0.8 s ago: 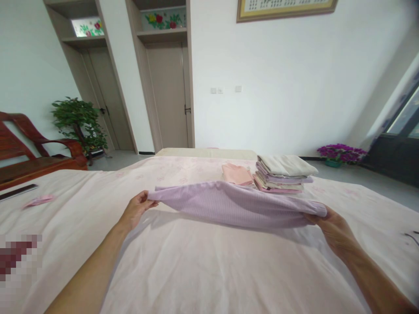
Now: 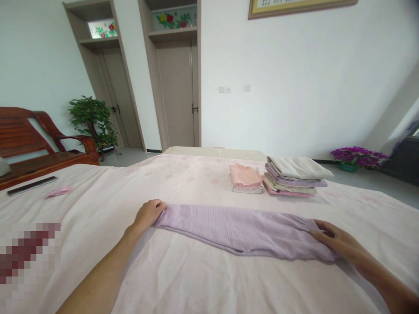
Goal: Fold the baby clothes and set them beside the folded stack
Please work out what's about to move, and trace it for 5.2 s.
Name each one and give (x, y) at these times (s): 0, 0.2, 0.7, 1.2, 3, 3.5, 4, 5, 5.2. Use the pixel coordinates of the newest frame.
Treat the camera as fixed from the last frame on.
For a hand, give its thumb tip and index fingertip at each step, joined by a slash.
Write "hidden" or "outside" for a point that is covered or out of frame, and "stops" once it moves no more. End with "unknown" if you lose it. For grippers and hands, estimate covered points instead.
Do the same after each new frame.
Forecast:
lilac ribbed baby pants: (239, 229) (240, 230) (240, 230) (238, 230) (239, 222) (230, 217) stops
left hand: (167, 203)/(163, 211) (171, 208)/(166, 212) (167, 207)/(167, 206) (164, 207)/(163, 208) (168, 201)/(167, 197) (159, 211)/(162, 209) (163, 214)/(170, 210) (168, 215)/(171, 213) (186, 219)/(188, 216)

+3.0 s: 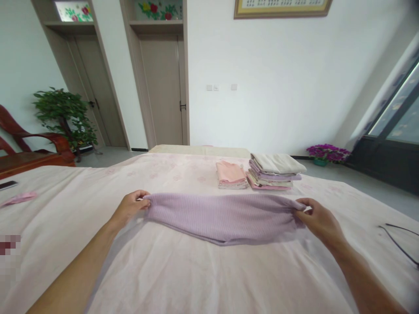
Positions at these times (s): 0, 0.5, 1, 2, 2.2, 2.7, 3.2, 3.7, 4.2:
lilac ribbed baby pants: (223, 217) (215, 213) stops
left hand: (151, 201)/(151, 197) (142, 212)/(146, 209) (146, 215)/(154, 211) (151, 216)/(155, 213) (170, 218)/(172, 215) (179, 219)/(179, 222) (178, 219)/(179, 219) (175, 213)/(178, 209) (176, 217)/(177, 204)
right hand: (297, 211)/(298, 205) (298, 229)/(287, 223) (283, 230)/(276, 225) (284, 239)/(270, 233) (267, 236)/(257, 233) (255, 233)/(253, 237) (256, 235)/(254, 237) (265, 232)/(254, 232) (267, 233)/(255, 232)

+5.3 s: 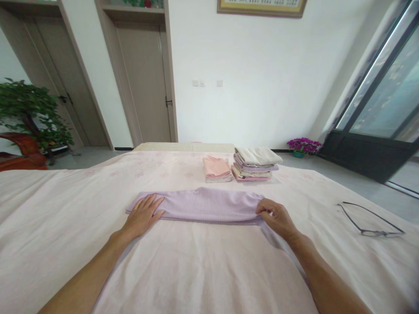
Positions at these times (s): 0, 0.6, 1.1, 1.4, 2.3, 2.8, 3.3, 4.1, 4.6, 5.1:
left hand: (162, 211)/(163, 199) (193, 205)/(197, 199) (222, 207)/(224, 197) (204, 191)/(202, 185) (208, 190)/(204, 200) (219, 191)/(209, 193) unknown
right hand: (264, 215)/(259, 216) (248, 211)/(239, 204) (247, 213)/(241, 203) (252, 208)/(245, 204) (252, 210)/(244, 205) (253, 210)/(244, 205) (253, 210)/(244, 205) (253, 212)/(244, 204) (260, 204)/(256, 198) (260, 204)/(262, 198)

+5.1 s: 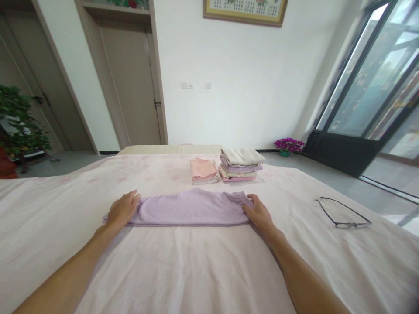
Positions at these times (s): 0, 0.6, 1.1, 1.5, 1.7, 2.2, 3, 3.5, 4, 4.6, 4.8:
left hand: (139, 197)/(138, 192) (140, 204)/(135, 196) (162, 208)/(165, 196) (175, 224)/(180, 209) (177, 219)/(181, 208) (189, 214)/(193, 200) (140, 203)/(142, 195) (116, 205)/(120, 199) (111, 209)/(107, 215) (113, 210)/(109, 214) (112, 213)/(109, 216)
right hand: (244, 204)/(246, 198) (247, 200)/(251, 194) (225, 210)/(224, 195) (217, 223)/(211, 208) (216, 221)/(211, 207) (227, 214)/(227, 201) stops

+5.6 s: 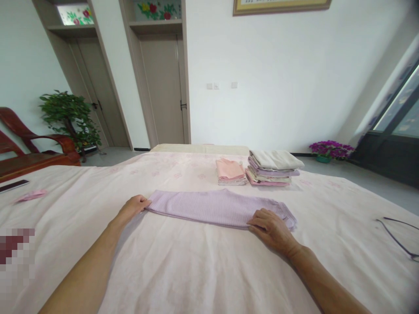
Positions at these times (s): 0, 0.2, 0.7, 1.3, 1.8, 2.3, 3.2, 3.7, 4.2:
left hand: (151, 202)/(147, 206) (150, 202)/(145, 205) (150, 200)/(149, 196) (170, 208)/(174, 195) (176, 209)/(180, 200) (224, 210)/(224, 199) (174, 204)/(173, 194) unknown
right hand: (250, 225)/(249, 229) (254, 225)/(252, 229) (270, 215)/(268, 220) (268, 216)/(263, 206) (259, 223)/(257, 208) (225, 215)/(227, 200) (260, 214)/(256, 203) stops

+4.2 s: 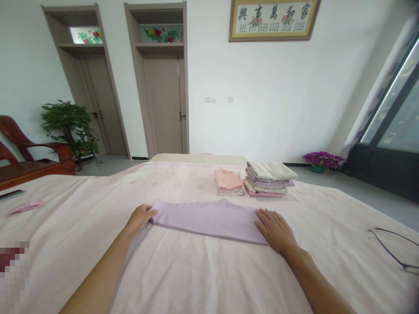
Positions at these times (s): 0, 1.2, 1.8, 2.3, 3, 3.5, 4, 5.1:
lilac ribbed baby pants: (218, 221) (234, 220) (234, 220) (234, 221) (238, 221) (241, 218) (248, 220) (248, 225)
left hand: (159, 210)/(155, 211) (206, 226)/(208, 226) (209, 229)/(211, 229) (207, 229)/(211, 228) (212, 227)/(215, 217) (208, 221)/(208, 207) (211, 228)/(217, 213) (214, 237)/(225, 224)
right hand: (258, 223)/(256, 212) (225, 227)/(218, 226) (223, 227)/(217, 225) (223, 227)/(218, 226) (220, 214)/(220, 220) (248, 192)/(246, 193) (277, 205)/(270, 203) (285, 227)/(280, 219)

